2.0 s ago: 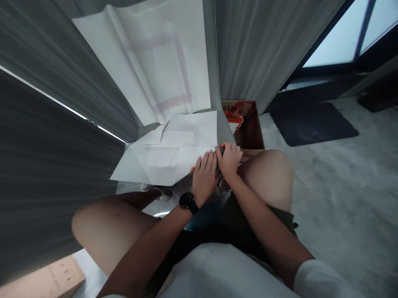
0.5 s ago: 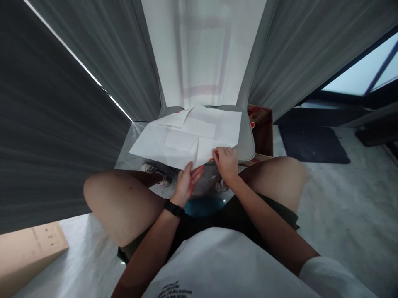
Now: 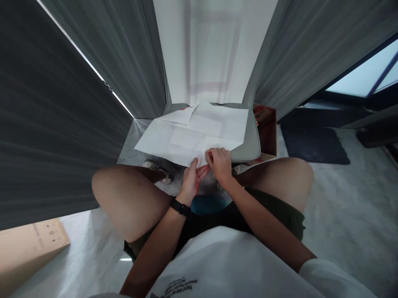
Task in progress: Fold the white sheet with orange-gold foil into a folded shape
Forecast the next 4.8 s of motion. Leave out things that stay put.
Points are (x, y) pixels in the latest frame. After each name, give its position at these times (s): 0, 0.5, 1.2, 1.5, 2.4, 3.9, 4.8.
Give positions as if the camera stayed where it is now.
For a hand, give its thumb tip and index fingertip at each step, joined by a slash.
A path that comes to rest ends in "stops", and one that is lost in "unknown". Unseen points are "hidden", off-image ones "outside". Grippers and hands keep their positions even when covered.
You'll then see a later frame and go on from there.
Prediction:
left hand: (198, 159)/(202, 160) (202, 163)/(203, 163) (199, 161)/(203, 162) (200, 159)/(203, 161) (200, 162)/(202, 164) (195, 171)/(194, 175) (161, 156)/(162, 160)
right hand: (207, 152)/(208, 155) (206, 154)/(206, 157) (211, 155)/(211, 143) (211, 154)/(212, 142) (211, 152)/(211, 144) (213, 152)/(211, 143) (249, 126)/(248, 126)

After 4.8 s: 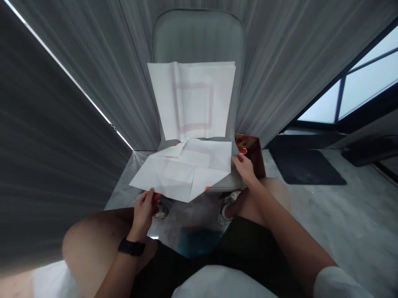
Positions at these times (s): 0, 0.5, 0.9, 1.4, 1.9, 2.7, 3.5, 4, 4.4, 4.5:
white paper with orange-gold foil: (188, 167) (188, 169) (191, 167) (191, 168) (192, 171) (193, 179) (204, 160) (206, 155) (208, 168) (209, 169)
left hand: (153, 189)/(154, 193) (166, 190)/(164, 197) (160, 176)/(160, 174) (162, 169)/(160, 161) (164, 186)/(166, 167) (158, 183)/(167, 173) (156, 171)/(154, 176) (176, 144)/(172, 151) (174, 151)/(175, 146) (174, 151)/(175, 146)
right hand: (234, 156)/(234, 155) (216, 168)/(213, 162) (214, 173)/(211, 164) (215, 172)/(215, 166) (220, 196)/(216, 170) (231, 183)/(220, 176) unknown

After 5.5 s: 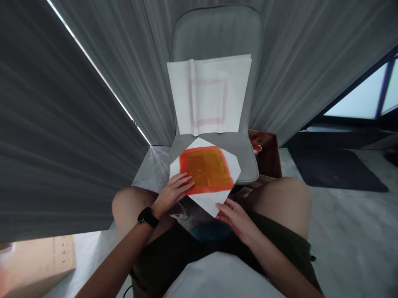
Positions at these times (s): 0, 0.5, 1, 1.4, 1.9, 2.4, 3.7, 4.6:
white paper with orange-gold foil: (205, 173) (209, 171) (214, 170) (214, 170) (214, 170) (214, 162) (215, 152) (213, 154)
left hand: (187, 192)/(195, 184) (191, 183)/(198, 177) (186, 180)/(193, 174) (184, 176)/(192, 171) (185, 176)/(192, 171) (185, 167)/(190, 167) (189, 156)/(187, 163) (187, 155)/(187, 158)
right hand: (212, 203)/(213, 202) (240, 185)/(234, 169) (243, 182)/(234, 174) (250, 178)/(242, 179) (216, 144)/(212, 147) (247, 191)/(243, 170) (241, 160)/(244, 167) (231, 155)/(234, 150)

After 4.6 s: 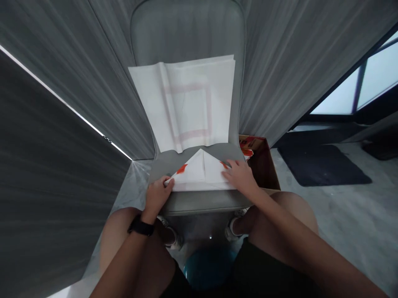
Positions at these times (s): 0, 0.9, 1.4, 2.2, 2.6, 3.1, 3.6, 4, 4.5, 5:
white paper with orange-gold foil: (203, 174) (204, 179) (206, 184) (206, 177) (204, 176) (204, 175) (203, 174) stops
left hand: (172, 180)/(172, 182) (200, 161)/(193, 160) (202, 162)/(198, 163) (201, 153)/(201, 158) (199, 150)/(201, 153) stops
right hand: (224, 173)/(226, 166) (210, 162)/(212, 160) (206, 160)/(210, 161) (207, 154)/(205, 158) (204, 153)/(202, 156) (202, 153)/(201, 155) (201, 152)/(201, 155) (199, 151)/(201, 155) (198, 150)/(200, 155) (199, 147)/(200, 154)

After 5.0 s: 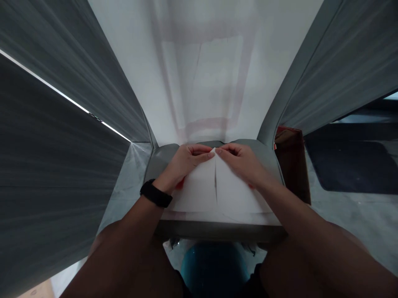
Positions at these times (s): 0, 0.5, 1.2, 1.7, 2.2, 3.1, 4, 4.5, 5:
left hand: (215, 153)/(215, 152) (214, 152)/(213, 152) (213, 152)/(212, 150) (210, 150)/(211, 153) (211, 149)/(208, 144) (212, 149)/(211, 154) stops
right hand: (216, 148)/(214, 157) (212, 148)/(212, 155) (214, 149)/(210, 154) (213, 150)/(209, 148) (215, 148)/(213, 150) (212, 149)/(214, 154) (215, 153)/(215, 159) (213, 152)/(213, 157) (213, 147)/(213, 153)

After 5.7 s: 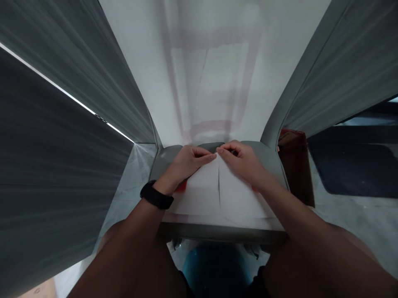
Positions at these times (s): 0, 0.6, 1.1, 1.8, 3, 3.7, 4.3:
white paper with orange-gold foil: (219, 192) (218, 191) (215, 190) (214, 191) (213, 185) stops
left hand: (217, 156)/(214, 164) (216, 157)/(213, 165) (216, 156)/(208, 165) (212, 154)/(211, 165) (208, 148)/(208, 158) (207, 150)/(206, 162) (206, 155)/(204, 150)
right hand: (217, 148)/(218, 154) (217, 148)/(217, 154) (216, 150)/(216, 155) (217, 155)/(214, 158) (220, 151)/(217, 153) (229, 193)/(222, 182) (226, 192)/(220, 181)

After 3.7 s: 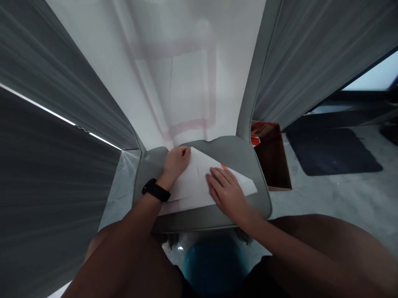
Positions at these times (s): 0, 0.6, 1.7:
left hand: (188, 149)/(189, 160) (188, 153)/(187, 149) (220, 224)/(216, 200)

